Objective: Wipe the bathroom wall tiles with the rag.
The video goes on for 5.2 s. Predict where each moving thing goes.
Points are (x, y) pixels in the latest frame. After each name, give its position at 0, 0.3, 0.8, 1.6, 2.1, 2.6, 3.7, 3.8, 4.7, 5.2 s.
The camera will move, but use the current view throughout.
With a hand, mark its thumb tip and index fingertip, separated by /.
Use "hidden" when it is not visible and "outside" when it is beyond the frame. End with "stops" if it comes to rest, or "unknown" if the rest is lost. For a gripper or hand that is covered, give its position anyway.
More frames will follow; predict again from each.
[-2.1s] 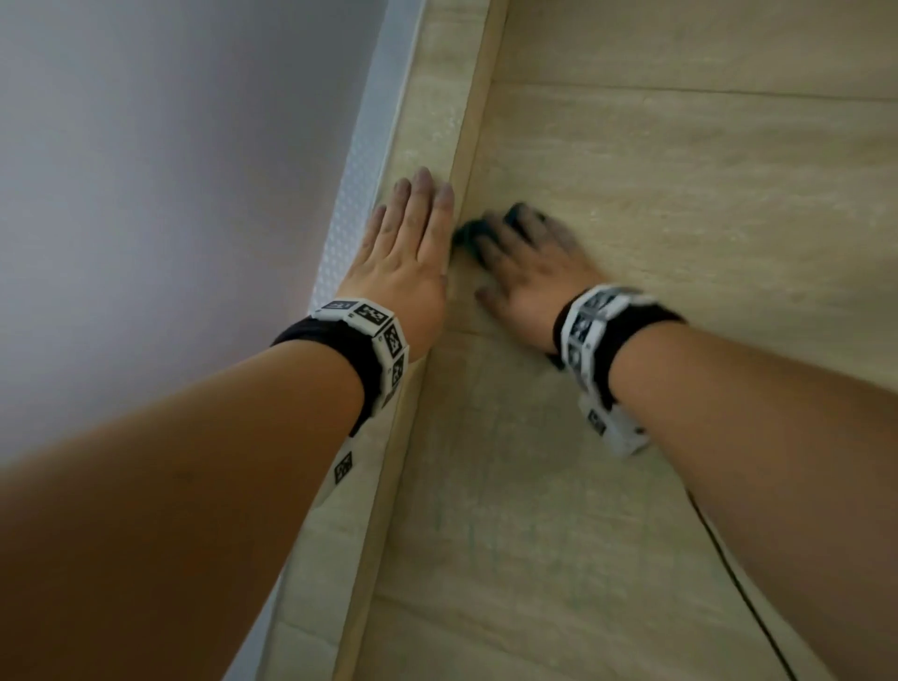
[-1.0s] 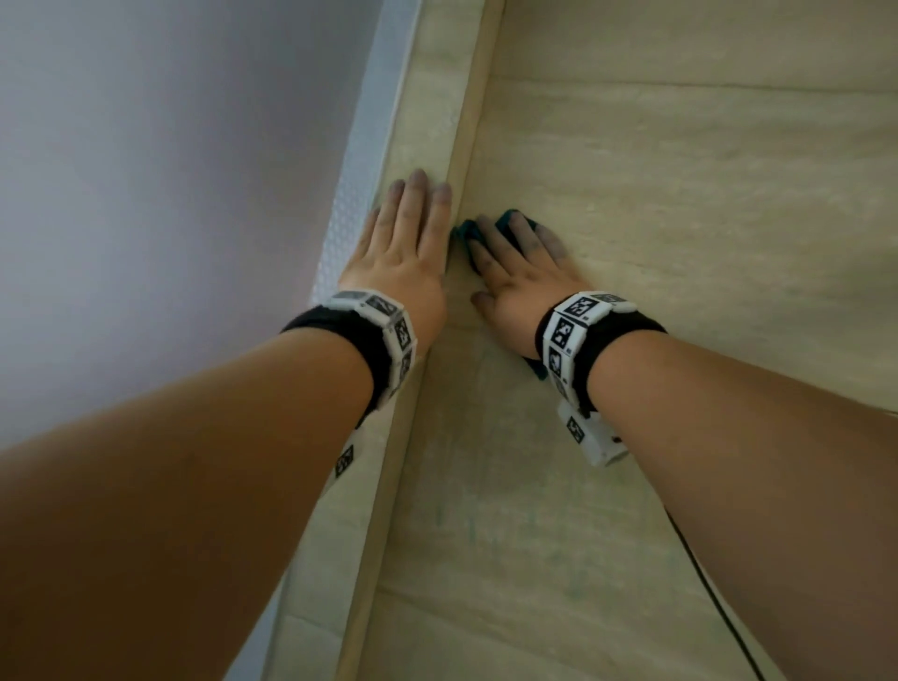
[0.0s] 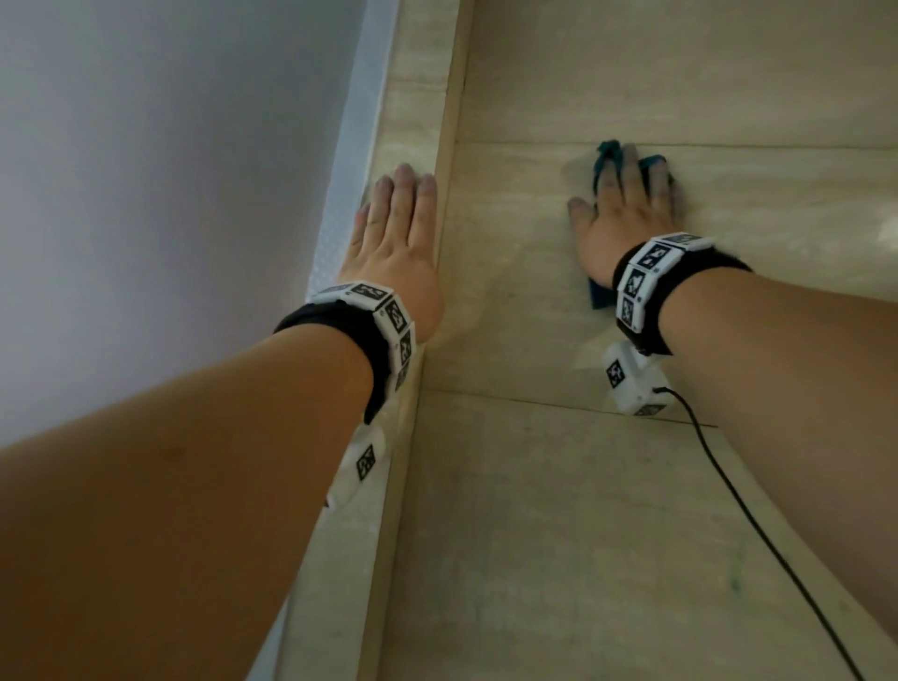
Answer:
dark teal rag: (626, 194) (548, 191) (631, 180) (475, 289) (769, 349) (897, 281) (864, 203) (871, 214) (881, 313) outside
left hand: (410, 276)/(418, 174) (405, 271)/(418, 174) (409, 270)/(416, 175) (419, 267)/(414, 184) (493, 290)/(499, 194) (669, 303)/(596, 237) (655, 300)/(598, 237) (656, 299)/(598, 236) (757, 350)/(708, 276) (803, 450)/(768, 364)
right hand: (577, 202)/(611, 161) (502, 200)/(527, 160) (593, 192)/(617, 147) (437, 327)/(448, 273) (709, 362)/(746, 310) (821, 270)/(879, 231) (798, 209)/(838, 160) (804, 220)/(848, 170) (826, 327)/(862, 274) outside

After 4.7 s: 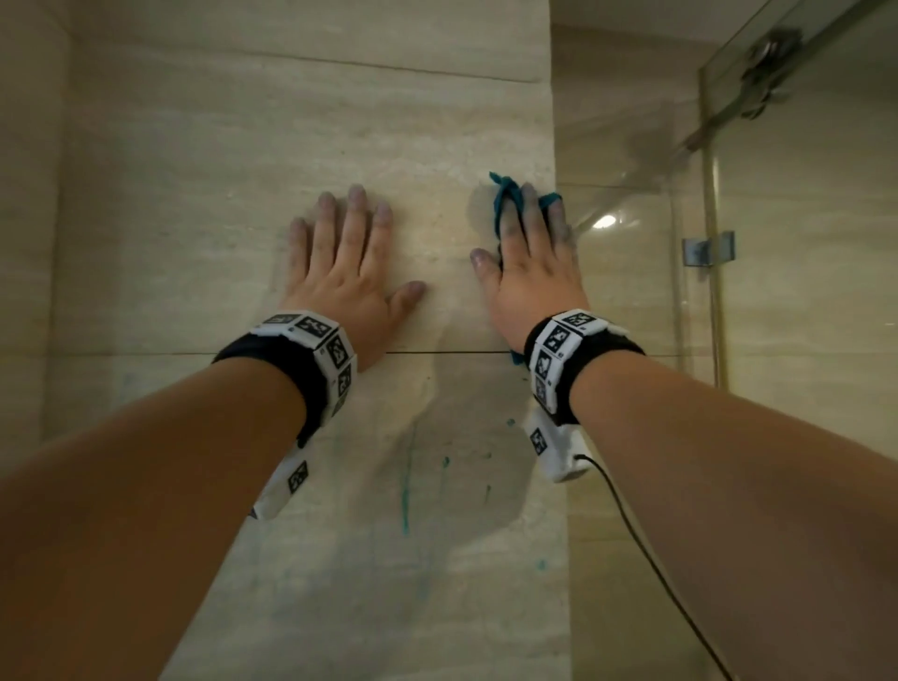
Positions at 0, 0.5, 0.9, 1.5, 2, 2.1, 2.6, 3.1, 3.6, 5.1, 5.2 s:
dark teal rag: (522, 236) (524, 309) (398, 388) (198, 398) (125, 354) (127, 354) (102, 292) (451, 312) (514, 333) (536, 375) (536, 403)
left hand: (418, 276)/(378, 206) (417, 364)/(403, 287) (387, 417)/(367, 345) (204, 387)/(195, 395) (82, 321)/(125, 333) (91, 319)/(129, 332) (74, 318)/(96, 284) (216, 358)/(158, 279) (336, 338)/(303, 255) (476, 318)/(429, 247) (474, 320)/(429, 249)
right hand: (481, 251)/(512, 201) (525, 248)/(512, 287) (383, 308)/(398, 338) (222, 338)/(195, 329) (110, 329)/(139, 289) (128, 323)/(145, 294) (106, 319)/(104, 301) (455, 307)/(459, 280) (522, 325)/(528, 274) (565, 419)/(525, 368) (569, 446)/(527, 399)

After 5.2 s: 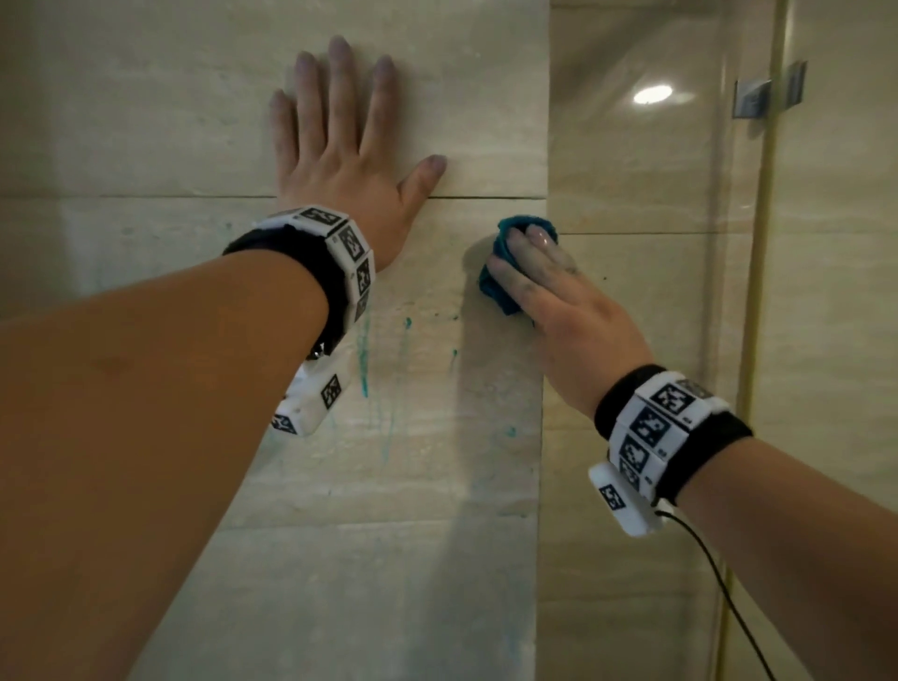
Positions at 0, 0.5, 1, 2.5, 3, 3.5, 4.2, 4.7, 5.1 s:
dark teal rag: (514, 263) (511, 220) (524, 267) (522, 345) (505, 443) (533, 469) (477, 375) (507, 266) (477, 474)
left hand: (436, 154)/(379, 62) (430, 159)/(376, 68) (432, 167)/(377, 82) unknown
right hand: (551, 313)/(502, 256) (540, 269)/(495, 208) (457, 331)/(516, 257) (523, 360)/(509, 319) (515, 445)/(515, 417) (542, 447)/(555, 426) (486, 378)/(482, 364) (519, 252)/(514, 241) (492, 484)/(478, 472)

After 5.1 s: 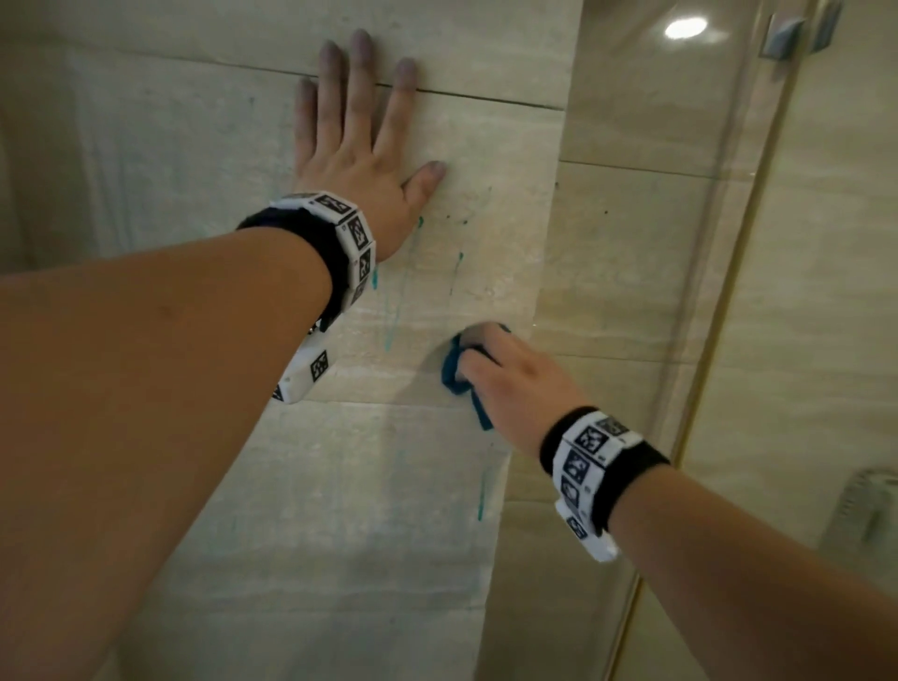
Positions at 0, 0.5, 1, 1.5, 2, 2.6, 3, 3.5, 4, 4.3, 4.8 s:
dark teal rag: (469, 369) (512, 154) (513, 116) (508, 167) (453, 261) (440, 258) (444, 91) (420, 159) (435, 162) (432, 175) (392, 191)
left hand: (435, 157)/(398, 58) (435, 162)/(399, 66) (437, 161)/(398, 66) (430, 158)/(399, 66) (378, 176)/(343, 72) (357, 160)/(328, 67) (294, 161)/(254, 53) (425, 234)/(422, 144) (426, 209)/(423, 162) (401, 223)/(435, 154) (338, 237)/(396, 181)
right hand: (481, 379)/(470, 368) (526, 140)/(525, 100) (515, 149)/(510, 101) (485, 232)/(468, 158) (448, 322)/(426, 268) (427, 328)/(402, 266) (402, 164)/(406, 82) (456, 78)/(434, 80) (492, 143)/(497, 60) (470, 159)/(495, 71) (469, 159)/(498, 69)

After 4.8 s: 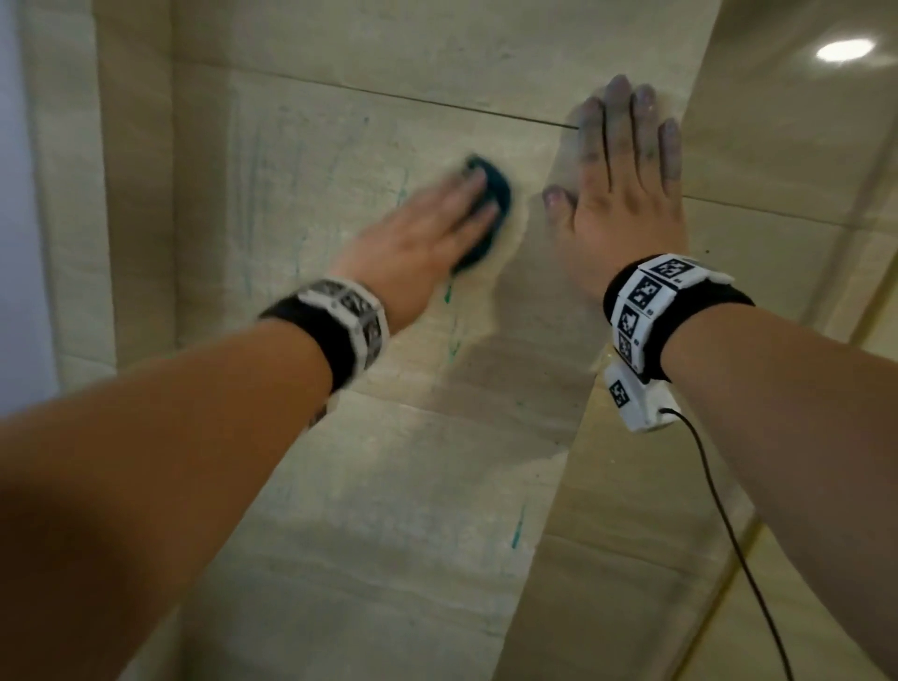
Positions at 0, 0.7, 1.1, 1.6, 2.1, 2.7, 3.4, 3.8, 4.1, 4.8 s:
dark teal rag: (478, 212) (494, 289) (535, 410) (518, 381) (480, 336) (515, 345) (549, 436) (536, 370) (472, 292) (425, 220)
left hand: (421, 249)/(485, 203) (436, 316)/(499, 293) (497, 417)/(546, 415) (472, 394)/(524, 385) (419, 362)/(495, 339) (460, 372)/(532, 349) (510, 437)/(548, 444) (479, 382)/(548, 367) (412, 324)/(488, 285) (418, 252)/(417, 171)
right hand: (561, 187)/(604, 101) (560, 182)/(607, 104) (559, 185)/(605, 112) (559, 185)/(605, 107) (556, 197)/(600, 112) (593, 232)/(636, 151) (604, 263)/(637, 191) (604, 264)/(637, 191) (597, 267)/(633, 190) (421, 273)/(436, 196)

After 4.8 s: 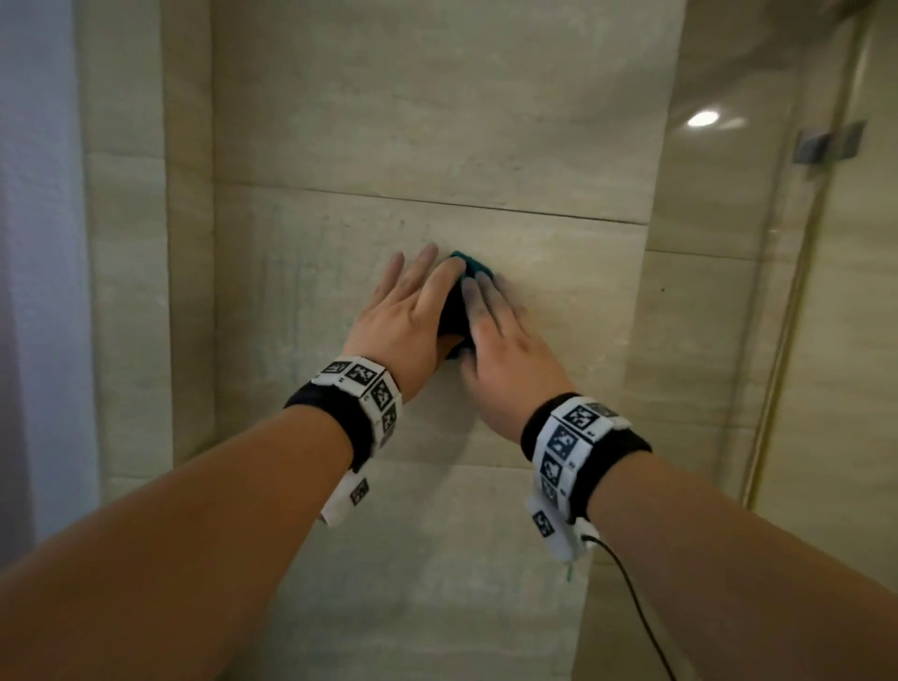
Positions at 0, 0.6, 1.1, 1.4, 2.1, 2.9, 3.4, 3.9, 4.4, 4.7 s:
dark teal rag: (464, 299) (560, 253) (574, 483) (592, 446) (491, 216) (454, 221) (393, 281) (328, 305) (354, 198) (310, 386)
left hand: (458, 326)/(451, 259) (431, 336)/(397, 240) (492, 448)/(469, 361) (494, 442)/(466, 359) (362, 334)/(321, 244) (247, 318)/(226, 228) (200, 307)/(218, 233) (186, 314)/(142, 228) (178, 318)/(145, 233) (176, 325)/(146, 236)
right hand: (469, 345)/(475, 279) (526, 306)/(557, 240) (517, 501)/(573, 461) (520, 470)/(576, 426) (491, 258)/(467, 204) (415, 268)/(424, 213) (373, 328)/(364, 273) (308, 365)/(299, 305) (326, 254)/(327, 188) (303, 447)/(280, 388)

